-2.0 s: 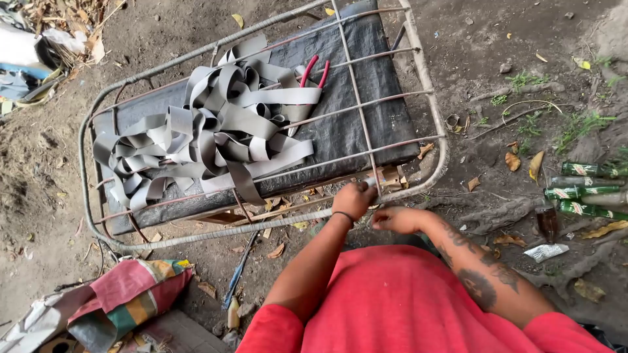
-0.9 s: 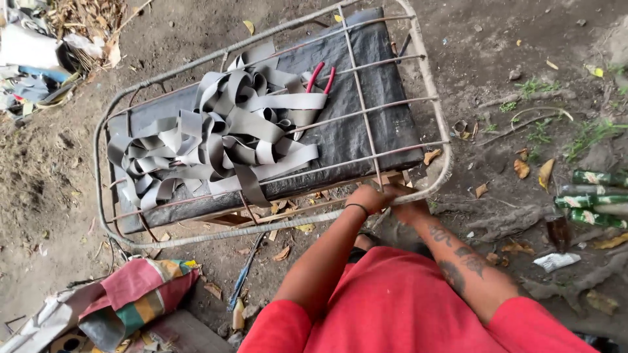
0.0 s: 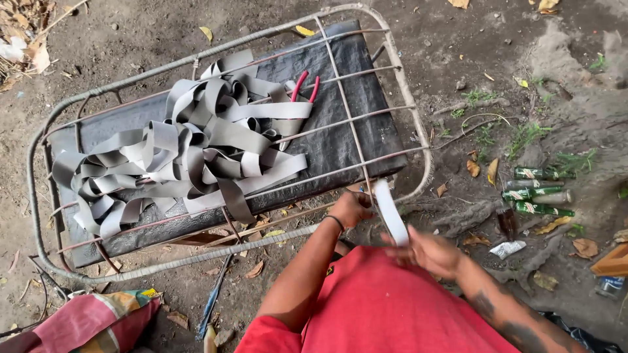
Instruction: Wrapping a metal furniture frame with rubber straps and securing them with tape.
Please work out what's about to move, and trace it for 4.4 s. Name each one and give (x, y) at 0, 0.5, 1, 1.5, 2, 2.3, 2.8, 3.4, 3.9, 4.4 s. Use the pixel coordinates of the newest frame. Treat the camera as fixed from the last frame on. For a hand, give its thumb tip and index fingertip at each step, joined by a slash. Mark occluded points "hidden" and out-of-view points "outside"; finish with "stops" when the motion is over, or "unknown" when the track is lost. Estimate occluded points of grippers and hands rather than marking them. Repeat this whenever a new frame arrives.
gray rubber strap: (391, 214) (374, 216) (368, 215) (375, 198) (377, 198) (377, 220) (375, 205) (375, 226) (376, 198) (383, 225)
left hand: (374, 213)/(370, 209) (373, 219)/(370, 209) (377, 218)/(371, 210) (379, 202)/(369, 209) (378, 207)/(369, 209) (380, 214)/(376, 208) (374, 191)/(367, 203) (371, 201)/(368, 209) (376, 217)/(370, 208) (376, 215)/(370, 206)
right hand: (407, 225)/(389, 239) (371, 211)/(373, 216) (370, 214)/(372, 223) (370, 208)/(364, 193) (380, 198)/(379, 197) (384, 211)/(378, 226) (367, 216)/(374, 226) (374, 224)/(378, 233) (393, 187)/(381, 201) (383, 242)/(390, 258)

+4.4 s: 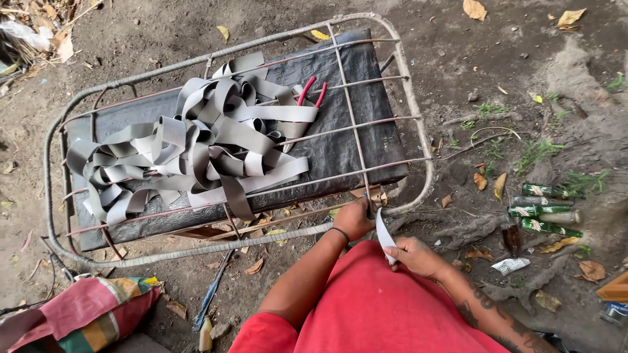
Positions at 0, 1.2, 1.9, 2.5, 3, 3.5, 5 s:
gray rubber strap: (384, 233) (383, 204) (377, 217) (383, 228) (378, 199) (390, 227) (391, 202)
left hand: (378, 223)/(372, 213) (380, 225)/(375, 221) (378, 206)/(371, 218) (380, 223)/(375, 214) (382, 221)/(377, 215) (381, 221)/(377, 211) (387, 217)/(389, 214)
right hand: (383, 250)/(388, 267) (390, 194)/(379, 206) (372, 223)/(378, 227) (386, 235)/(385, 243) (400, 197)/(387, 198) (392, 226)/(389, 241) (406, 194)/(401, 228)

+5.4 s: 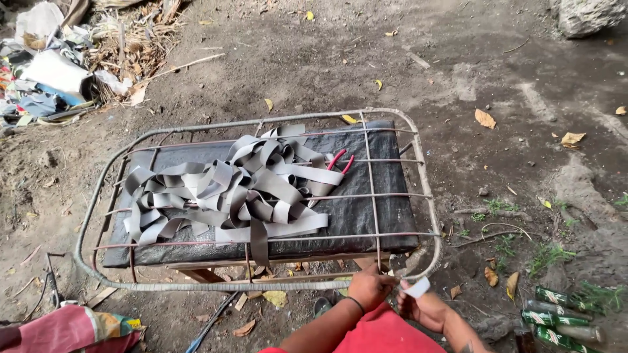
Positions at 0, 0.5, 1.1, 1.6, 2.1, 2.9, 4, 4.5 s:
gray rubber strap: (417, 287) (401, 276) (386, 266) (400, 276) (401, 288) (398, 268) (394, 283) (398, 269)
left hand: (393, 285)/(398, 281) (402, 284)/(395, 279) (390, 270)/(387, 277) (392, 284)/(397, 280) (394, 286)/(395, 275) (395, 272)/(394, 279) (396, 282)/(390, 269) (405, 270)/(391, 279)

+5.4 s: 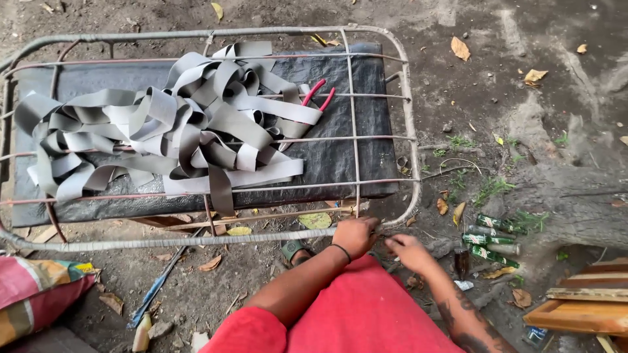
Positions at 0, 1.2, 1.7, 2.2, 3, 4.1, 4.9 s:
gray rubber strap: (261, 175) (261, 175) (261, 175) (261, 175) (311, 158) (468, 339) outside
left hand: (377, 234)/(376, 227) (370, 238)/(375, 236) (372, 235)/(381, 227) (362, 230)/(369, 224) (367, 235)/(370, 229) (362, 233)/(374, 226) (365, 230)/(375, 223)
right hand: (386, 240)/(383, 243) (382, 230)/(383, 241) (383, 231)/(382, 237) (299, 176)/(295, 157) (374, 134)/(375, 129) outside/(510, 348) (514, 335)/(487, 318)

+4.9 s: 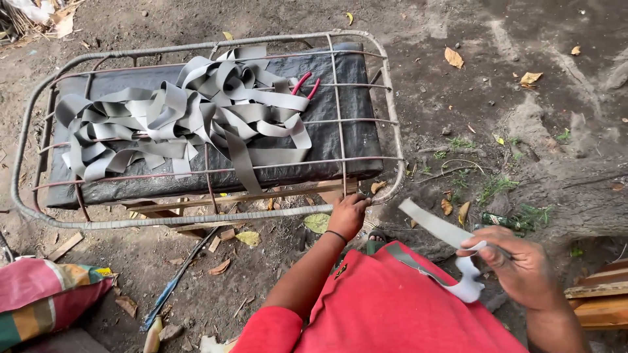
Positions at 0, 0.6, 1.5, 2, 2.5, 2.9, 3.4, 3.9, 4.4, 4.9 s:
gray rubber strap: (465, 267) (406, 289) (428, 224) (374, 220) (361, 200) (364, 215) (368, 223) (366, 205) (361, 194) (367, 197)
left hand: (362, 208)/(371, 201) (362, 208)/(370, 201) (356, 212)/(368, 203) (360, 205)/(365, 205) (358, 206)/(360, 207) (358, 206)/(359, 202) (359, 209)/(356, 205) (366, 203)/(354, 205) (365, 196)/(358, 204) (369, 213)/(363, 209)
right hand: (486, 257)/(465, 251) (445, 325)/(419, 326) (431, 215)/(424, 224) (372, 200)/(369, 207) (361, 197)/(364, 211) (359, 202)/(359, 218) (370, 221)/(372, 236) (355, 200)/(347, 205) (351, 188)/(343, 190) (378, 202)/(376, 198)

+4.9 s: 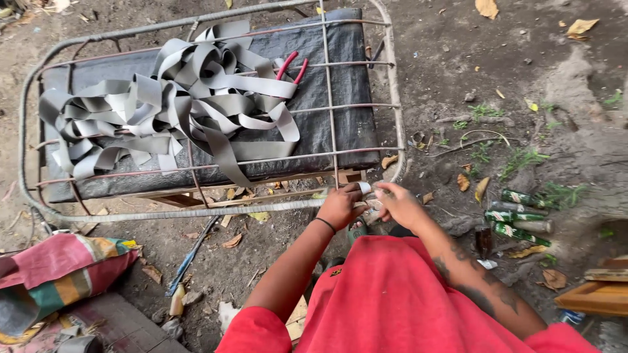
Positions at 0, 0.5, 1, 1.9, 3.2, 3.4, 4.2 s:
gray rubber strap: (364, 190) (375, 210) (386, 186) (370, 203) (366, 204) (371, 203) (452, 260)
left hand: (366, 206)/(360, 201) (364, 200)/(368, 193) (365, 200)/(365, 192) (365, 202)/(365, 193) (361, 192)/(357, 203) (364, 192)/(360, 201) (361, 204)/(365, 198)
right hand: (376, 193)/(376, 187) (411, 246)/(392, 250) (397, 197)/(394, 203) (368, 191)/(376, 196) (361, 204)/(361, 207) (374, 199)/(371, 203) (504, 269)/(507, 291)

